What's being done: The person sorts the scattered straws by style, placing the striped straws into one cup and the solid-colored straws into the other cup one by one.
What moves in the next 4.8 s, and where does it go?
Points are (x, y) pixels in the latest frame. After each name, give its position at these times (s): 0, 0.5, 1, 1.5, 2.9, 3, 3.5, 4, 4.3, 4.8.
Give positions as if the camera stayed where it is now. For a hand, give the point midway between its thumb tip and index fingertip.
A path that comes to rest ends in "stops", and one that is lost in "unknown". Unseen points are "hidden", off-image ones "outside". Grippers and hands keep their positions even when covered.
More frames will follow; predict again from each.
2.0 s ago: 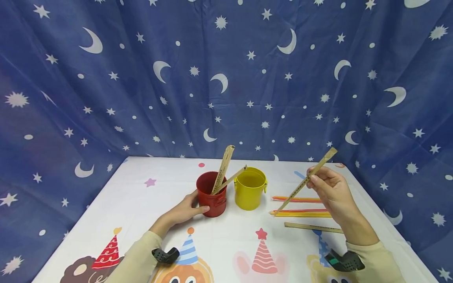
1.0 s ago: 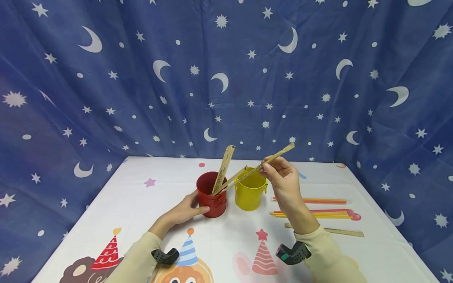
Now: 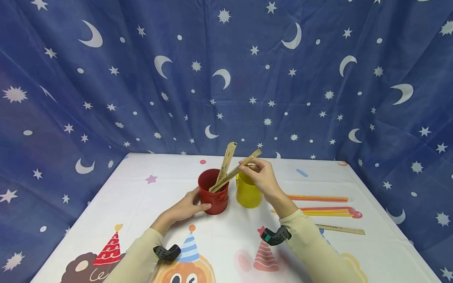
brown paper-wrapped straw: (234, 172) (227, 178) stops
brown paper-wrapped straw: (325, 227) (325, 227) (325, 227) (325, 227) (328, 228) (329, 228) (325, 220) (317, 208) (310, 196) (296, 183)
right hand: (239, 165) (250, 162) (267, 173) (279, 194) (314, 227) (315, 227) (310, 218) (306, 202) (303, 191) (290, 177)

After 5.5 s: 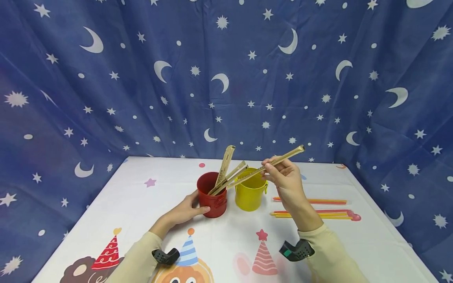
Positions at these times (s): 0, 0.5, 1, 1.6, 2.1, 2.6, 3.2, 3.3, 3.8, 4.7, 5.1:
brown paper-wrapped straw: (265, 167) (243, 170) (237, 172) (232, 173) (227, 177) stops
left hand: (209, 197) (209, 197) (209, 196) (209, 197) (208, 196) (209, 198) (199, 203) (198, 205) (193, 208) (214, 224) (240, 215)
right hand: (265, 164) (245, 167) (238, 168) (235, 169) (233, 173) (248, 172) (267, 173) (270, 174) (280, 182) (296, 190) (295, 186)

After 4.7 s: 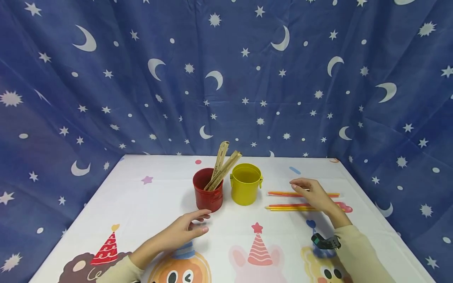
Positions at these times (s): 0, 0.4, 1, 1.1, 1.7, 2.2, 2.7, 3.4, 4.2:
yellow straw: (302, 196) (302, 196) (302, 196) (302, 196) (302, 197) (306, 196) (312, 176) (304, 159) (268, 169)
left hand: (210, 219) (235, 209) (236, 192) (236, 190) stops
right hand: (290, 184) (289, 180) (292, 183) (293, 185) (295, 196) (297, 194) (305, 174) (305, 156) (279, 168)

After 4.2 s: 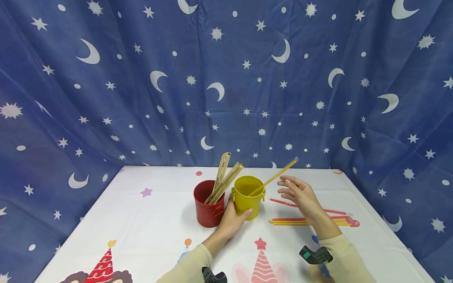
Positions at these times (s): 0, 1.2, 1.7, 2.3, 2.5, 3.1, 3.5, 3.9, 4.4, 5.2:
red straw: (296, 205) (306, 207) (307, 201) (313, 172) (323, 169) (338, 164) (332, 163) (303, 171) (286, 177) (272, 182)
right hand: (282, 179) (299, 208) (300, 201) (311, 176) (317, 169) (331, 161) (329, 160) (303, 168) (281, 179) (276, 178)

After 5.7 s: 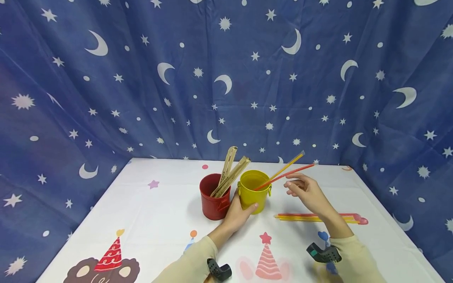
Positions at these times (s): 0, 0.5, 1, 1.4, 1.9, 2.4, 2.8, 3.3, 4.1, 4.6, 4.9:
red straw: (312, 215) (312, 215) (311, 215) (311, 218) (313, 208) (322, 200) (318, 196) (310, 183) (317, 173) (293, 183) (282, 181)
right hand: (285, 180) (298, 201) (305, 212) (305, 215) (305, 208) (307, 204) (303, 194) (306, 182) (320, 170) (292, 183) (288, 183)

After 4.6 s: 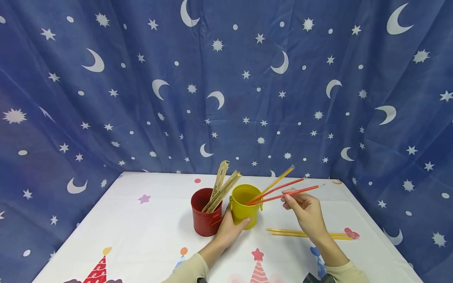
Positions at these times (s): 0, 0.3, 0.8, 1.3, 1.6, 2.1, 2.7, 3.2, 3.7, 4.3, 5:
red straw: (284, 195) (273, 193) stops
yellow straw: (303, 232) (303, 232) (303, 232) (301, 233) (301, 232) (299, 219) (304, 216) (300, 210) (304, 194) (310, 183) (302, 181)
right hand: (283, 195) (279, 195) (287, 214) (294, 233) (294, 232) (290, 215) (291, 215) (292, 208) (302, 192) (317, 177) (310, 177)

